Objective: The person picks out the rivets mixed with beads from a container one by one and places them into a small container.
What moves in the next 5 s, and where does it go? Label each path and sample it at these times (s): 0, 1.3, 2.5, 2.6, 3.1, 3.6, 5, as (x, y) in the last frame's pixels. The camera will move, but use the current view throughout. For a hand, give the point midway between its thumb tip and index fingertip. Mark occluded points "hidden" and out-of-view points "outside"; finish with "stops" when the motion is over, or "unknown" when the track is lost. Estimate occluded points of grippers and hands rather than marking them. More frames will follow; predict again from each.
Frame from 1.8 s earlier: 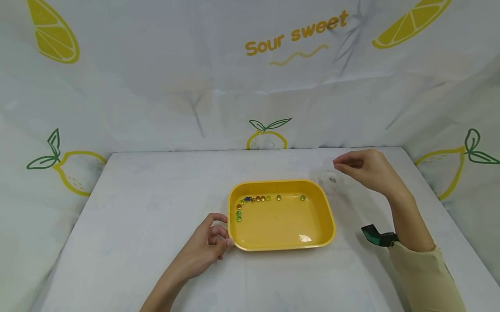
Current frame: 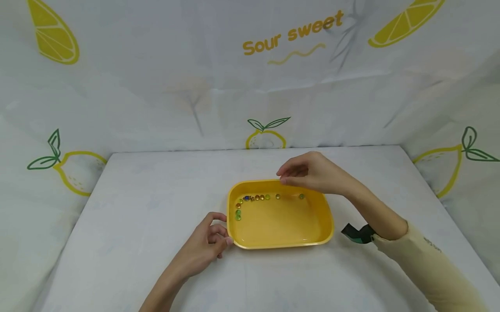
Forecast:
small metal rivet: (252, 199) hidden (254, 203) (254, 204) (255, 211) (259, 215) (258, 209)
right hand: (287, 182) (259, 197) (260, 205) (260, 206) (261, 213) (268, 217) (266, 211)

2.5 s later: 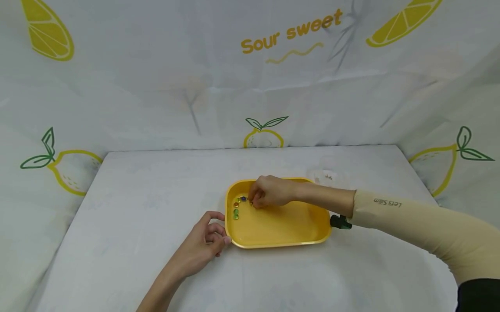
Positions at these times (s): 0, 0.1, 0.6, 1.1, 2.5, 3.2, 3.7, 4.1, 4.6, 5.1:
small metal rivet: (252, 202) (252, 204) (253, 210) (257, 214) (256, 208) (257, 194) (263, 190) (273, 185) (296, 176) (314, 170)
right hand: (258, 204) (258, 205) (259, 212) (266, 217) (264, 210) (266, 197) (273, 193) (283, 188) (305, 178) (323, 171)

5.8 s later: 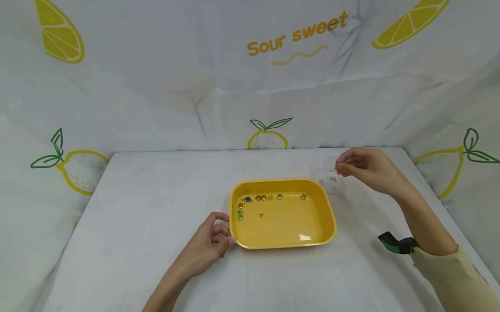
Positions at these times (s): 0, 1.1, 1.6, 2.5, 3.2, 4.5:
small metal rivet: (336, 168) (335, 171) (335, 172) (334, 179) (334, 179) hidden
right hand: (345, 168) (343, 170) (343, 170) (343, 170) (341, 170) (291, 183)

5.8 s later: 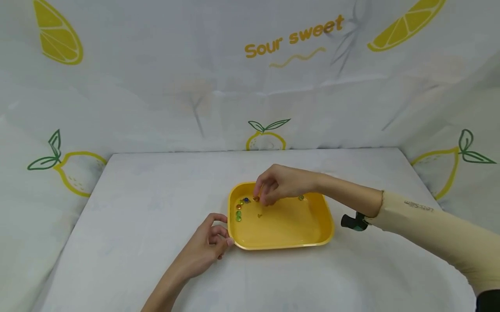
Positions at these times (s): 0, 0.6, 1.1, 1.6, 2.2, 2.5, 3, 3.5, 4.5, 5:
small metal rivet: (259, 215) (259, 215) (259, 216) (260, 218) (259, 219) (260, 219) (255, 213) (255, 201) (272, 189) (290, 178)
right hand: (265, 202) (263, 213) (266, 215) (266, 219) (267, 222) (267, 221) (263, 211) (262, 202) (281, 190) (299, 180)

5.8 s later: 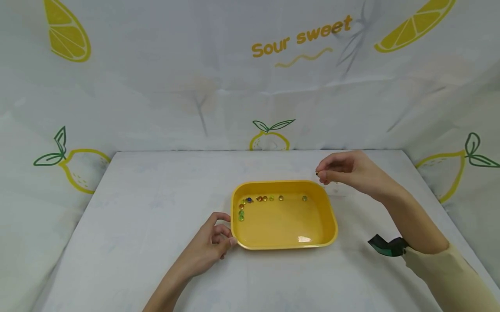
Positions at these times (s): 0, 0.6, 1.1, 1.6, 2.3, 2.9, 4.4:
small metal rivet: (317, 173) (324, 172) (332, 171) (338, 169) (339, 170) (337, 170) (332, 177)
right hand: (326, 175) (334, 174) (342, 173) (347, 170) (347, 170) (347, 171) (341, 167)

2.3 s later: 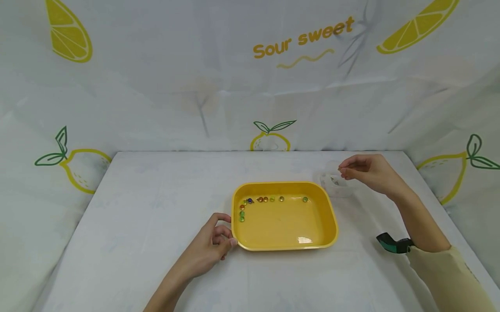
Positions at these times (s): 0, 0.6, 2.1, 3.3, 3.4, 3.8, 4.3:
right hand: (348, 171) (348, 172) (342, 169) (293, 181) (290, 182) (274, 191) (262, 200)

